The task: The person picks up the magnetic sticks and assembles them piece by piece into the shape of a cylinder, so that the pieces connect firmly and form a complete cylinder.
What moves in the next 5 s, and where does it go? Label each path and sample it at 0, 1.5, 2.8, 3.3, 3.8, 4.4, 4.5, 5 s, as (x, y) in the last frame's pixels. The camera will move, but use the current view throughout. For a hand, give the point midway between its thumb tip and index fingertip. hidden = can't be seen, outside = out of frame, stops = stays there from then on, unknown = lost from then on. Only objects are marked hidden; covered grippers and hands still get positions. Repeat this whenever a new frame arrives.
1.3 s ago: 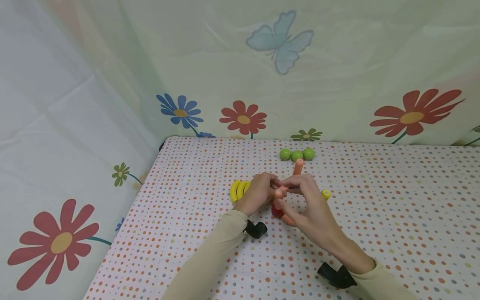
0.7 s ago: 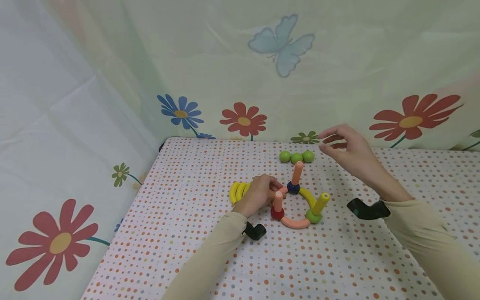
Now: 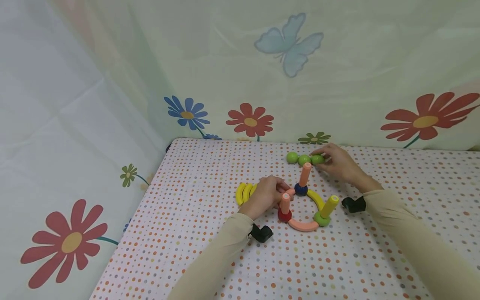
green magnetic ball: (305, 160) hidden hidden (325, 174) (346, 176) (342, 190) (342, 190) (339, 192)
right hand: (326, 161) (316, 162) (318, 163) (332, 177) (351, 180) (348, 198) (346, 199) (342, 200)

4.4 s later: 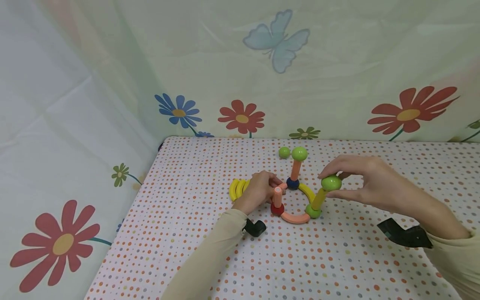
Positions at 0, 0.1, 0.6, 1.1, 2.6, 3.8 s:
green magnetic ball: (284, 152) (284, 152) (284, 152) (284, 152) (284, 152) (265, 163)
left hand: (294, 189) (293, 189) (293, 189) (295, 189) (305, 176) (281, 167)
right hand: (336, 191) (335, 192) (331, 193) (325, 194) (322, 209) (321, 211)

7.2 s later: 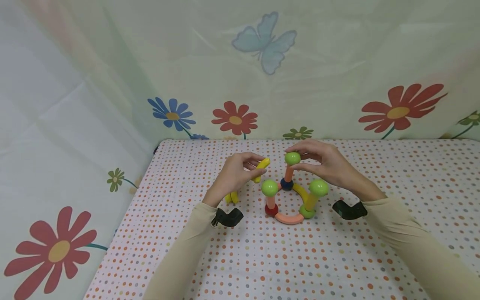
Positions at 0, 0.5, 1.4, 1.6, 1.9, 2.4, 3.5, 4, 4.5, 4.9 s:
green magnetic ball: (293, 158) (292, 158) (294, 161) (294, 161) (294, 161) (294, 161) (315, 177) (310, 198) stops
green magnetic ball: (319, 187) (319, 187) (319, 187) (319, 187) (319, 187) (319, 187) (290, 203) (269, 199) stops
green magnetic ball: (270, 187) (270, 187) (270, 187) (270, 187) (270, 187) (270, 187) (275, 164) (287, 163) stops
yellow curved magnetic stick: (260, 168) (273, 164) (275, 167) (275, 167) (275, 167) (275, 167) (296, 163) (307, 174) stops
yellow curved magnetic stick: (235, 197) (235, 197) (235, 197) (235, 197) (235, 197) (235, 197) (235, 197) (235, 197) (237, 191) (239, 188)
left hand: (275, 167) (288, 165) (289, 165) (288, 164) (278, 169) (290, 206) (288, 187) (297, 187) (271, 176) (255, 185)
right hand: (301, 162) (300, 163) (321, 177) (328, 174) (336, 173) (307, 184) (318, 199) (315, 216) (330, 173) (305, 157)

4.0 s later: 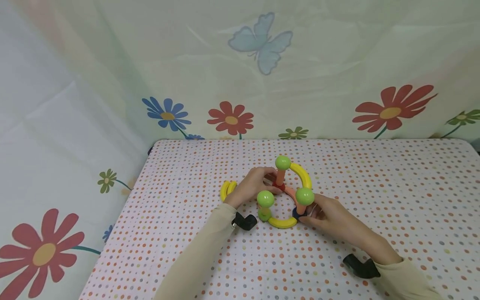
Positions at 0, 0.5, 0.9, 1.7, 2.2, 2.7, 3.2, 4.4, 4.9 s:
yellow curved magnetic stick: (231, 187) (234, 187) (235, 187) (258, 171) (266, 170) stops
left hand: (293, 186) (267, 175) (251, 185) (271, 171) (279, 166) (276, 167) (276, 168) (283, 204) (281, 204)
right hand: (310, 215) (325, 172) (301, 156) (290, 166) (292, 165) (274, 203) (271, 200) (298, 182) (293, 188)

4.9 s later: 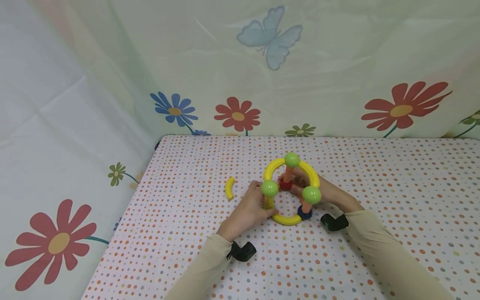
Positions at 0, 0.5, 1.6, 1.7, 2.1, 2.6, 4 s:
green magnetic ball: (311, 195) (294, 197) (269, 180) stops
green magnetic ball: (270, 188) (273, 166) (288, 154) stops
green magnetic ball: (292, 160) (315, 165) (313, 185) stops
yellow curved magnetic stick: (311, 172) (316, 187) (290, 193) stops
yellow curved magnetic stick: (271, 167) (293, 157) (308, 162) stops
yellow curved magnetic stick: (229, 187) (229, 187) (229, 187) (229, 187) (232, 187) (243, 174) (267, 162)
left hand: (286, 201) (286, 185) (283, 172) (272, 169) (244, 181) (258, 170) (283, 155)

